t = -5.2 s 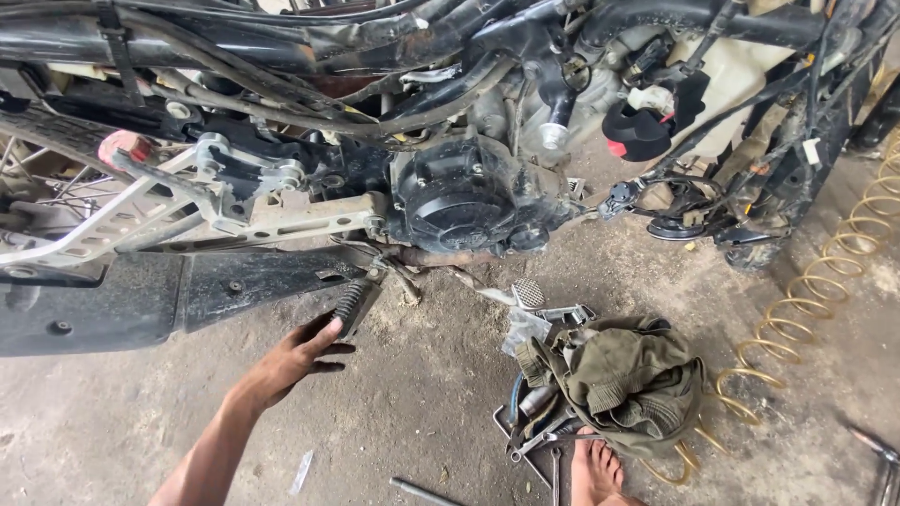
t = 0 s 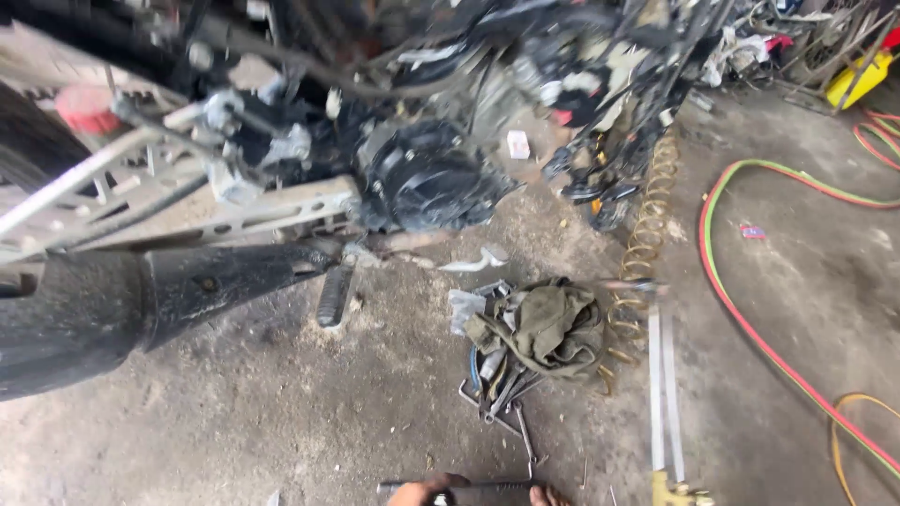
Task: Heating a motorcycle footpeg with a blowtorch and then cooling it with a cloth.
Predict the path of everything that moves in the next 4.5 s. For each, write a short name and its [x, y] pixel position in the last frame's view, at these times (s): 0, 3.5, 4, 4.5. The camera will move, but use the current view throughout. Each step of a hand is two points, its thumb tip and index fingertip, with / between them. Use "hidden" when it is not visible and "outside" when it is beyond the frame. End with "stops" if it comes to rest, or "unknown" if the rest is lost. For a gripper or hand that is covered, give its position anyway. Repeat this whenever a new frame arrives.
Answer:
brass and steel gas blowtorch: hidden hidden [272, 456] [246, 500]

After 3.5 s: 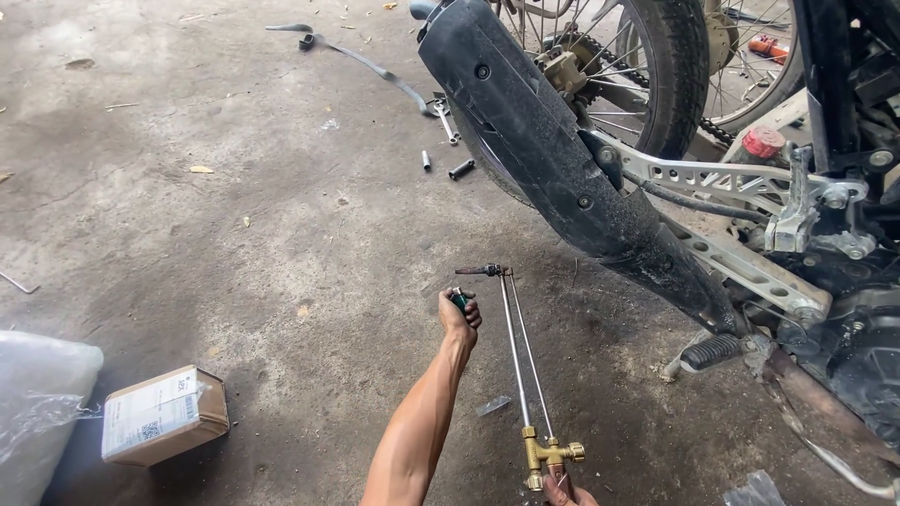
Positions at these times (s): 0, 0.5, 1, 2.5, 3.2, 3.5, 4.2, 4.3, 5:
brass and steel gas blowtorch: hidden [532, 380] [526, 378] [539, 388] [555, 394] [615, 416] outside outside outside
small green lighter: [458, 299] [456, 310] [424, 500] hidden hidden hidden hidden hidden hidden
left hand: [450, 288]/[471, 293] [440, 293]/[465, 304] [503, 471]/[505, 472] [546, 480]/[543, 492] [548, 487]/[549, 498] [589, 473]/[600, 501] outside outside outside

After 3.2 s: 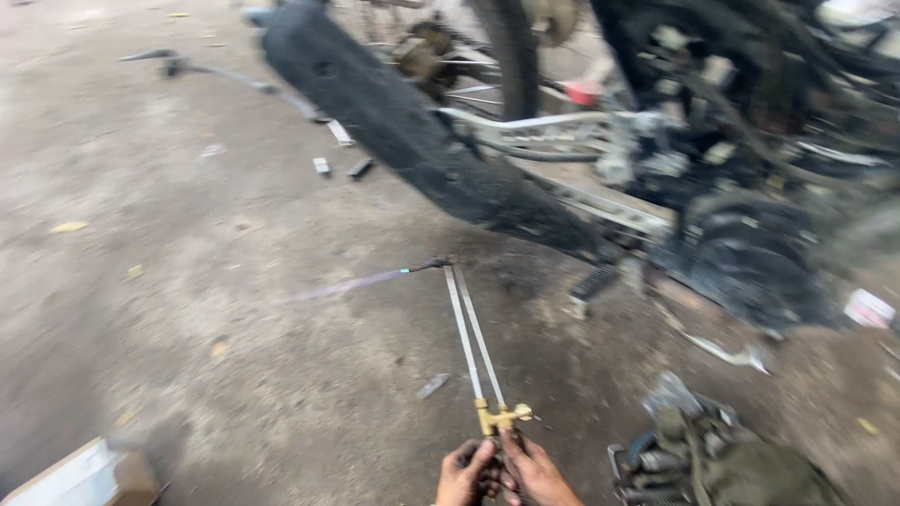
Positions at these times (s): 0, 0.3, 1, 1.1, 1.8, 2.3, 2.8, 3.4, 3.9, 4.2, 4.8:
brass and steel gas blowtorch: [478, 358] [529, 362] [657, 447] [658, 433] [668, 432] [671, 430] [662, 414] [673, 424] [682, 426] [671, 422] [685, 423]
left hand: [491, 444]/[494, 453] [516, 419]/[533, 440] [651, 485]/[633, 463] [652, 476]/[639, 460] [662, 479]/[658, 462] [668, 476]/[654, 463] [655, 463]/[645, 459] outside outside/[675, 483] [636, 505]/outside outside
right hand: [501, 431]/[491, 450] [543, 445]/[534, 453] outside outside outside outside [590, 502]/outside outside outside outside outside

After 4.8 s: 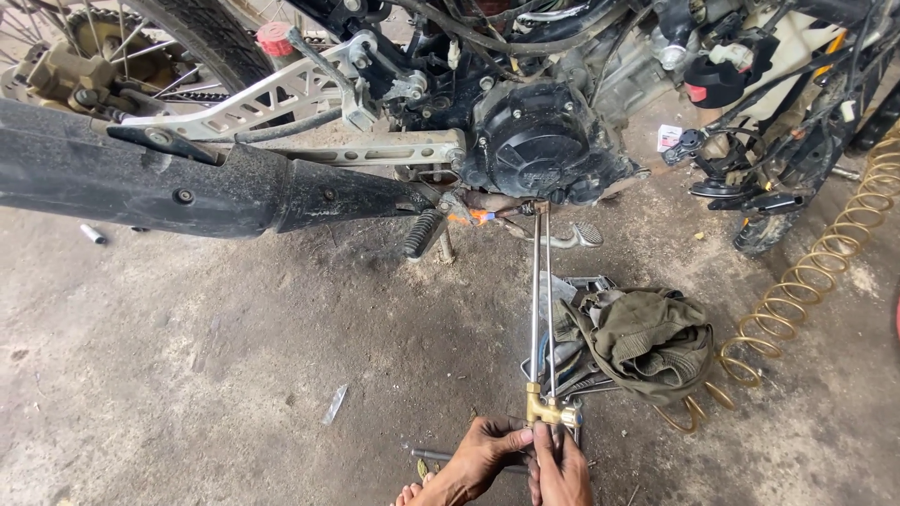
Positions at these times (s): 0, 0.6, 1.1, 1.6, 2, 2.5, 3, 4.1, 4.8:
brass and steel gas blowtorch: [543, 326] [542, 324] [540, 321] [530, 314] stops
left hand: [537, 436]/[544, 445] [558, 432]/[546, 379] [575, 455]/[561, 398] [579, 446]/[541, 406] [574, 450]/[554, 396] [567, 453]/[545, 396] [558, 453]/[538, 398] [564, 446]/[539, 397] [564, 447]/[536, 396]
right hand: [538, 426]/[526, 426] [530, 443]/[530, 462] [524, 449]/[528, 449] [513, 449]/[517, 450] [511, 449]/[515, 451] [515, 447]/[518, 449] [496, 448]/[502, 453] [503, 444]/[503, 447] [507, 445]/[508, 449]

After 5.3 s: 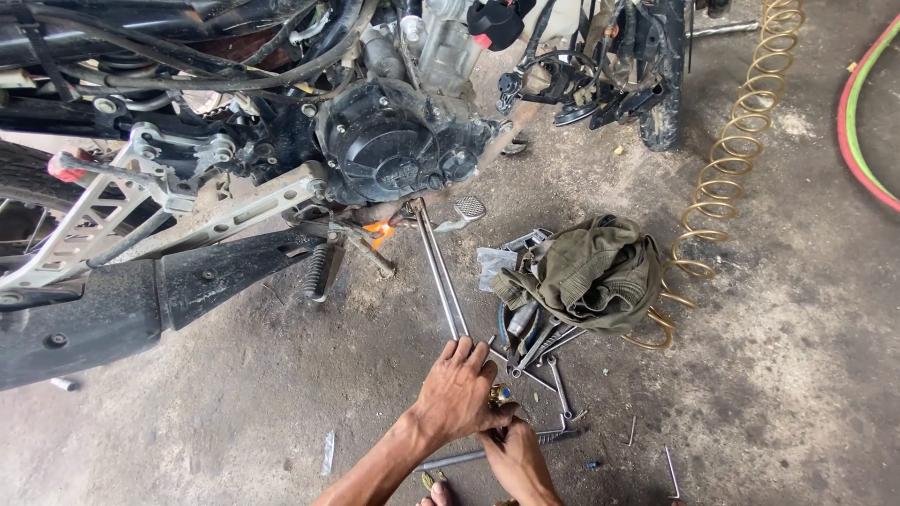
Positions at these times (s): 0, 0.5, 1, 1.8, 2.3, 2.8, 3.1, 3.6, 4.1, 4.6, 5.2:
left hand: [518, 415]/[483, 375] [518, 414]/[486, 374] [524, 412]/[496, 368] [531, 402]/[508, 358] [542, 418]/[513, 358] [478, 351]/[461, 338] [483, 354]/[464, 341] [521, 381]/[492, 333] [527, 396]/[517, 368] stops
right hand: [478, 433]/[480, 437] [479, 431]/[484, 436] [483, 434]/[492, 432] [496, 426]/[501, 421] [503, 422]/[497, 426] [481, 412]/[497, 427] [483, 415]/[502, 440] [499, 423]/[504, 426] [513, 428]/[519, 414] [515, 429]/[521, 413] unknown

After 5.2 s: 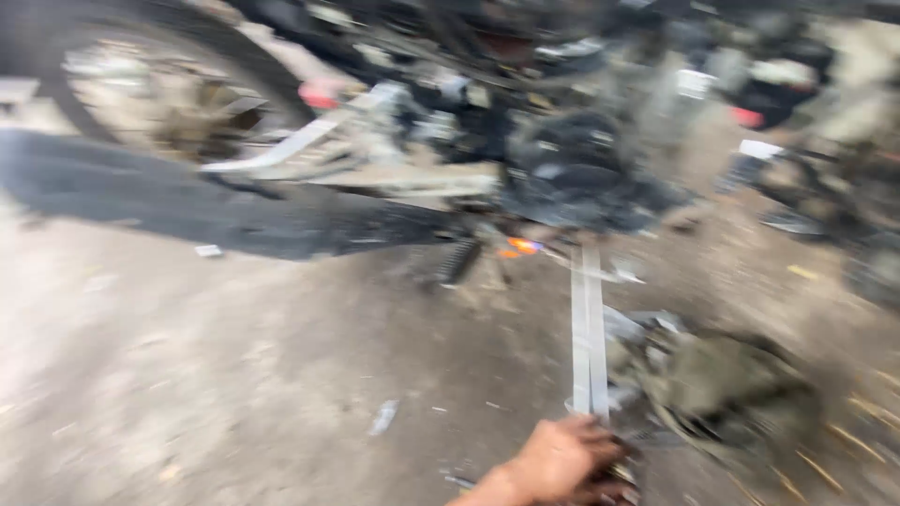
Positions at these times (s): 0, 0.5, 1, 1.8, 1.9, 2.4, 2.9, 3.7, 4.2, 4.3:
left hand: [631, 494]/[626, 457] [585, 421]/[597, 413] [643, 489]/[635, 454] [653, 488]/[656, 449] [654, 489]/[655, 449] [654, 491]/[655, 451] [655, 492]/[655, 453] [654, 491]/[653, 453] stops

